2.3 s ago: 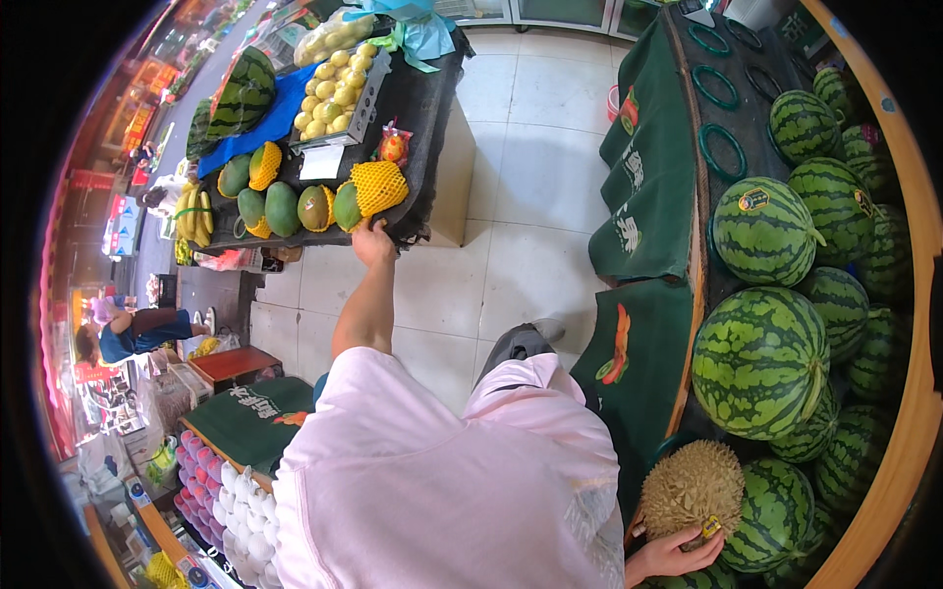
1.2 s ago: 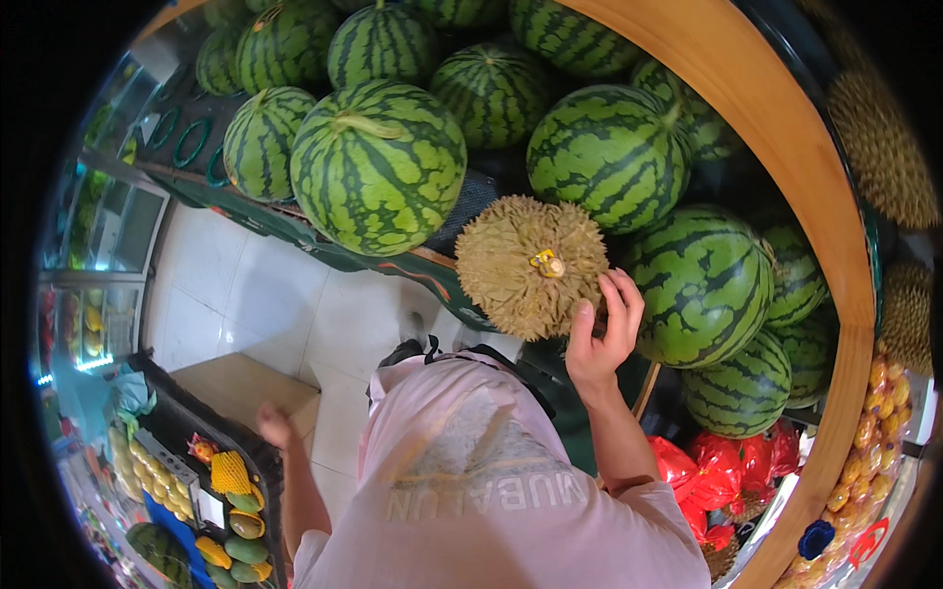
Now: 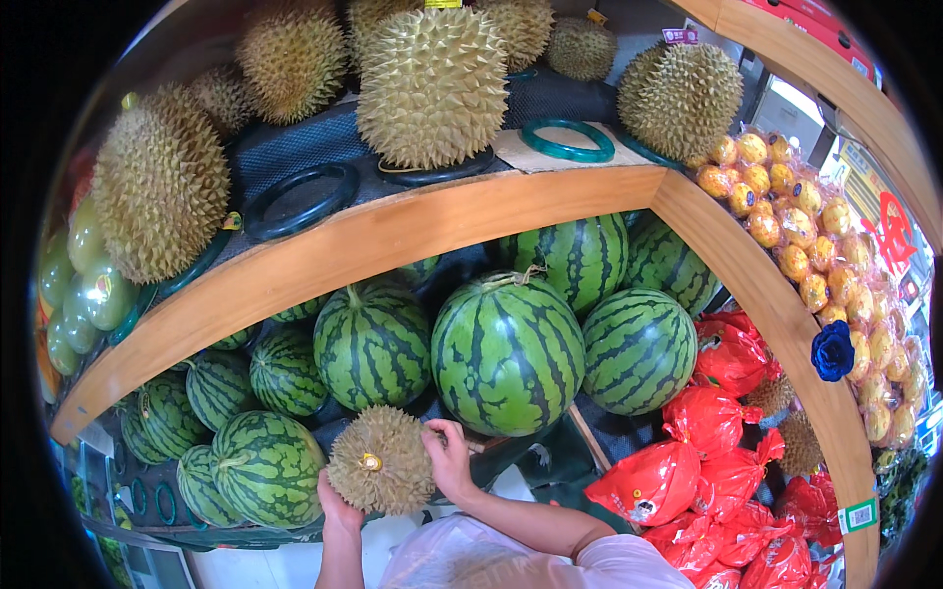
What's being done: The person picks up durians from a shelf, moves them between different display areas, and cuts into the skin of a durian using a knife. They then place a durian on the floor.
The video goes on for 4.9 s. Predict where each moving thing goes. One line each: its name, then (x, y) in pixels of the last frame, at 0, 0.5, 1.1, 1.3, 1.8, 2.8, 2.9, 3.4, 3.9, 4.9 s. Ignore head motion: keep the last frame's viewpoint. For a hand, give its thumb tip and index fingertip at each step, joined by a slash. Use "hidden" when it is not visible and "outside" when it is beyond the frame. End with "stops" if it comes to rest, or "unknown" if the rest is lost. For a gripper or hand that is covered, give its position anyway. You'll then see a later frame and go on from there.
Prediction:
large durian with yellow stem tag: (382, 461) (385, 469) (352, 512) (325, 563) outside (136, 531) (138, 525) (145, 498) (149, 508) (150, 509)
left hand: (328, 463)/(350, 447) (337, 474)/(354, 460) (335, 516)/(347, 489) (336, 556)/(341, 527) outside (114, 537)/(116, 522) (117, 523)/(121, 512) (141, 467)/(151, 467) (129, 452)/(142, 451) outside
right hand: (424, 435)/(427, 426) (443, 439)/(439, 430) (405, 552)/(393, 515) outside (259, 573)/(265, 581) (161, 498)/(154, 507) (166, 496)/(162, 500) (176, 517)/(180, 505) (178, 533)/(191, 526) outside

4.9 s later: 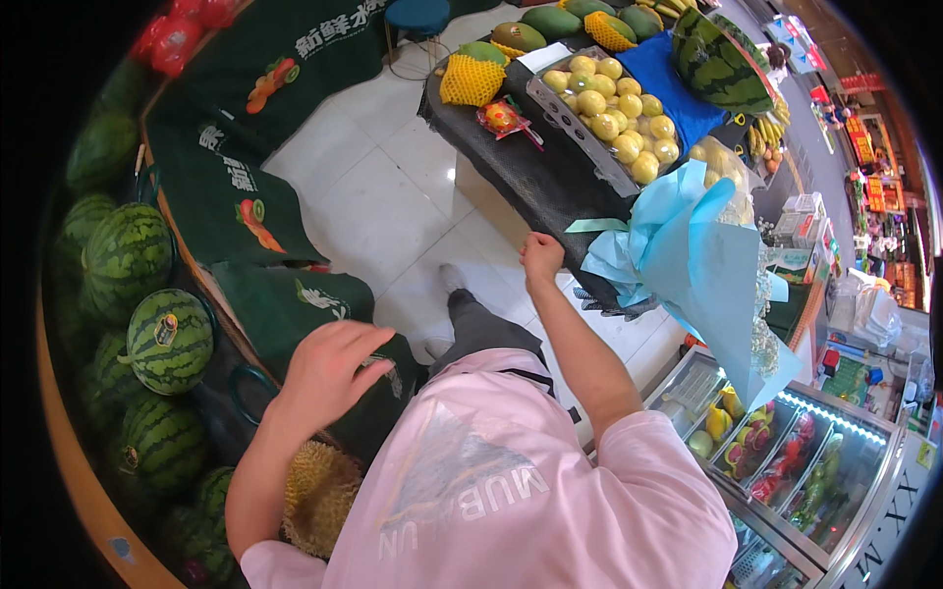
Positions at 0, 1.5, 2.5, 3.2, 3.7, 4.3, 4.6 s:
thin yellow rubber band: hidden hidden (450, 201) (296, 417) (306, 438) (319, 433) (315, 434)
left hand: (384, 366)/(386, 331) (518, 203)/(521, 197) (439, 199)/(444, 212) (319, 458)/(322, 450) (321, 482)/(322, 478) (355, 429)/(359, 447) (360, 423)/(363, 440)
right hand: (524, 234)/(520, 235) (557, 190)/(557, 179) (456, 207)/(449, 200) (281, 376)/(286, 378) (277, 460)/(281, 450) (284, 457)/(283, 449) (285, 459)/(281, 452)

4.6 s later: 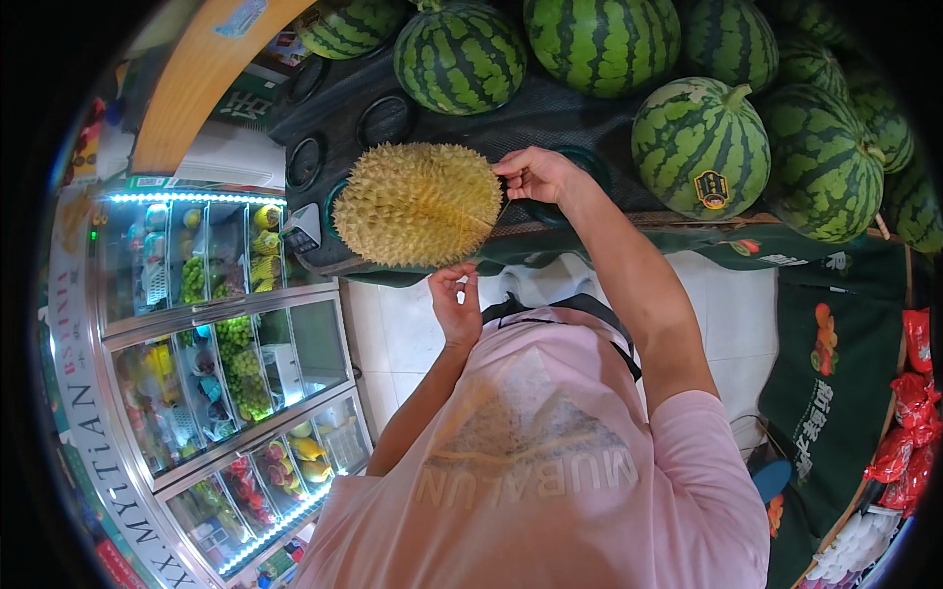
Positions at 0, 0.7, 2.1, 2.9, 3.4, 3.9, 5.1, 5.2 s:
thin yellow rubber band: (494, 224) (504, 199) (498, 198) (506, 192) (503, 187) (498, 183) (504, 157) (503, 158)
left hand: (475, 276)/(458, 272) (505, 203)/(506, 160) (500, 174)/(502, 179) (517, 151)/(527, 162) (509, 148)/(522, 154) (502, 149)/(518, 155) (501, 151)/(500, 145) (502, 150)/(502, 145)
right hand: (492, 167)/(501, 166) (492, 169)/(492, 160) (519, 156)/(521, 158) (522, 179)/(524, 168) (527, 131)/(512, 152) (517, 95)/(498, 114) (512, 82)/(497, 134) (514, 82)/(499, 137)

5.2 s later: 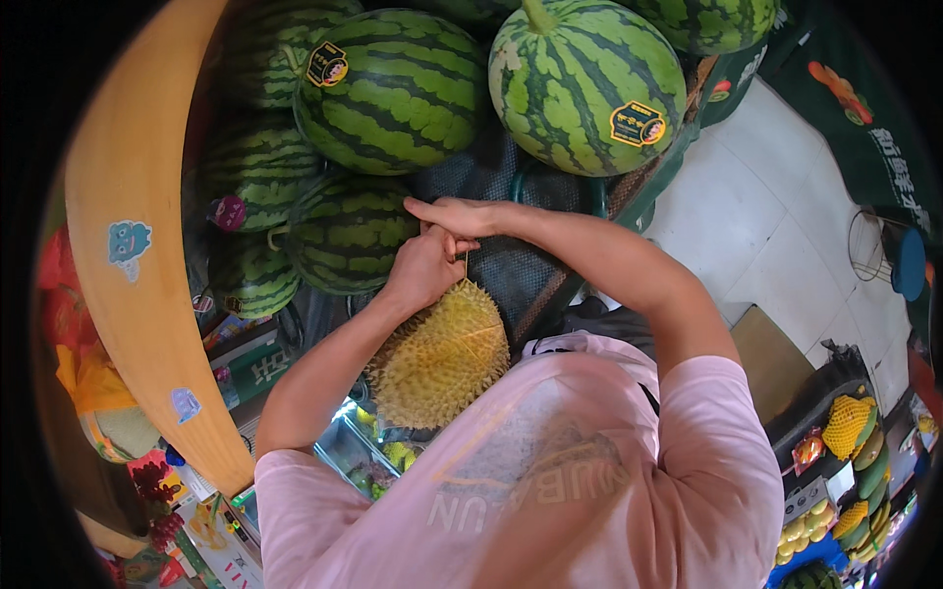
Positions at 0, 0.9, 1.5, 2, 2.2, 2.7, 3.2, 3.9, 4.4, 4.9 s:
thin yellow rubber band: (467, 264) (481, 272) (481, 270) (493, 270) (493, 279) (503, 288) (498, 293) (490, 290) (495, 301) (498, 315)
left hand: (459, 258)/(456, 253) (475, 238)/(470, 240) (479, 247)/(476, 256) (499, 242)/(477, 252) (510, 251)/(479, 258) (526, 258)/(487, 269) (542, 254)/(513, 265) (506, 261)/(472, 272) (500, 286)/(485, 281) (471, 329)/(474, 315)
right hand: (405, 203)/(447, 250) (483, 250)/(487, 229) (485, 289)/(480, 232) (490, 301)/(494, 261) (500, 296)/(498, 285) (517, 296)/(515, 304) (500, 304)/(508, 286) (499, 314)/(504, 295) (503, 328)/(502, 317) (514, 342)/(500, 330)

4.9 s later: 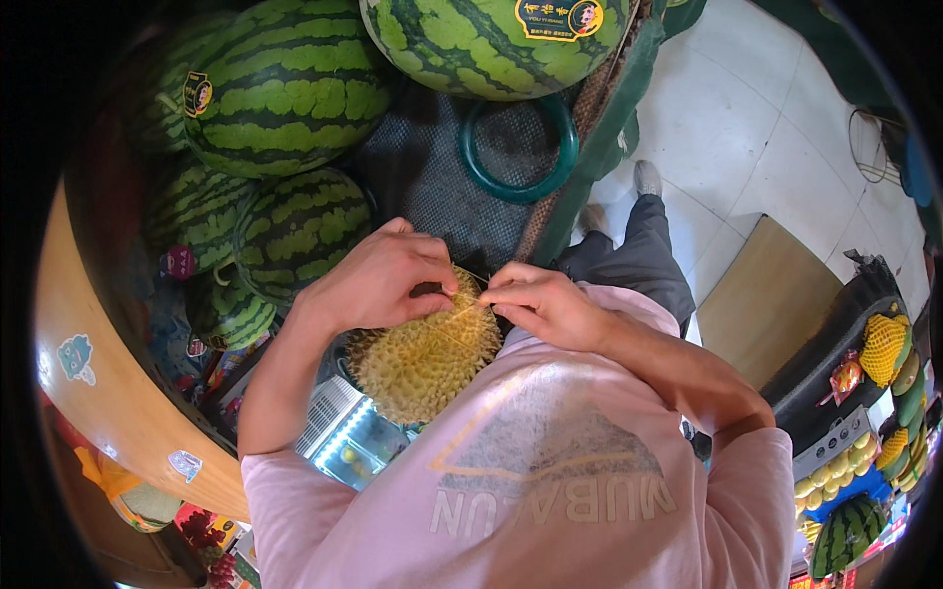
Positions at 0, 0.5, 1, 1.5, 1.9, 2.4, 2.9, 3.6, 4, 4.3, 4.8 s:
large durian with yellow stem tag: (424, 343) (424, 343) (431, 343) (429, 347) (431, 350) (431, 350) (431, 347) (431, 346) (432, 340) (436, 339) (444, 328)
thin yellow rubber band: (474, 286) (473, 287) (487, 297) (489, 306) hidden hidden hidden hidden hidden hidden hidden
left hand: (446, 309)/(446, 293) (423, 319)/(418, 305) (472, 304)/(479, 282) (469, 298)/(477, 281) (468, 295)/(477, 279) (467, 294)/(476, 276) (463, 296)/(475, 275) (453, 283)/(461, 266) (449, 278)/(461, 256) (400, 261)/(409, 238) (338, 403)/(341, 384)
right hand: (501, 311)/(482, 302) (500, 322)/(490, 314) (499, 330)/(491, 323) (519, 347)/(505, 341) (532, 367)/(504, 342) (529, 365)/(502, 338) (518, 321)/(510, 308) (479, 232)/(456, 229) (469, 232)/(449, 235) (465, 231)/(450, 245) (420, 226)/(421, 238)

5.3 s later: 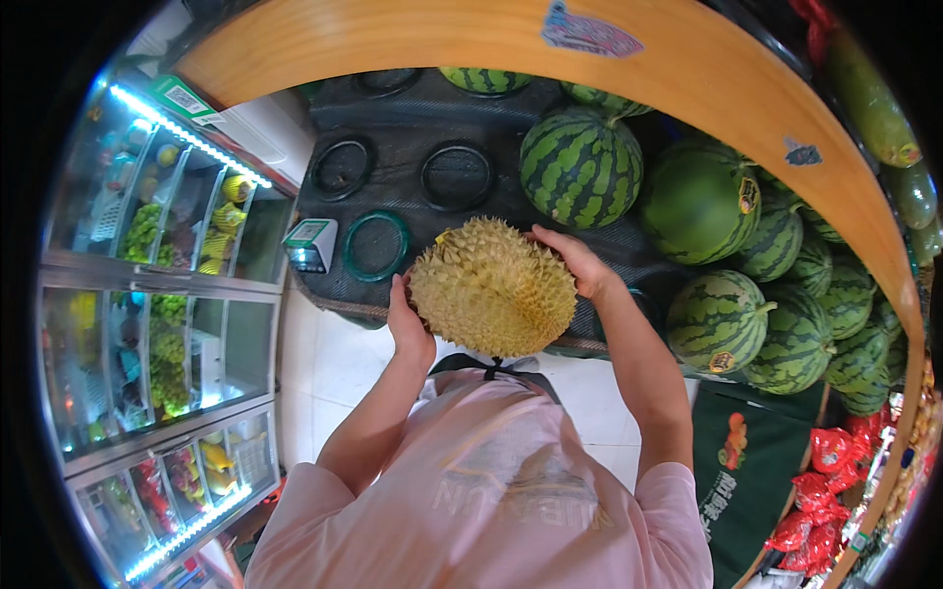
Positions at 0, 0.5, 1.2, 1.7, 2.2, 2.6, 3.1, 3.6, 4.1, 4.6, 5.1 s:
large durian with yellow stem tag: (491, 289) (490, 304) (800, 456) (870, 506) (900, 443) (887, 456) (904, 445) (918, 434) hidden hidden hidden
teal plastic ring stand: hidden hidden hidden (923, 309) (923, 309) (923, 309) (923, 309) (924, 318) (925, 334) stops
left hand: (394, 279)/(414, 268) (398, 302)/(423, 276) (850, 486)/(859, 449) (880, 492)/(898, 457) (900, 401)/(904, 426) (891, 422)/(889, 436) (914, 405)/(913, 392) (920, 325)/(921, 315) unknown
right hand: (537, 225)/(521, 241) (532, 256)/(523, 247) (788, 459)/(796, 406) (825, 526)/(844, 499) (870, 520)/(878, 504) unknown

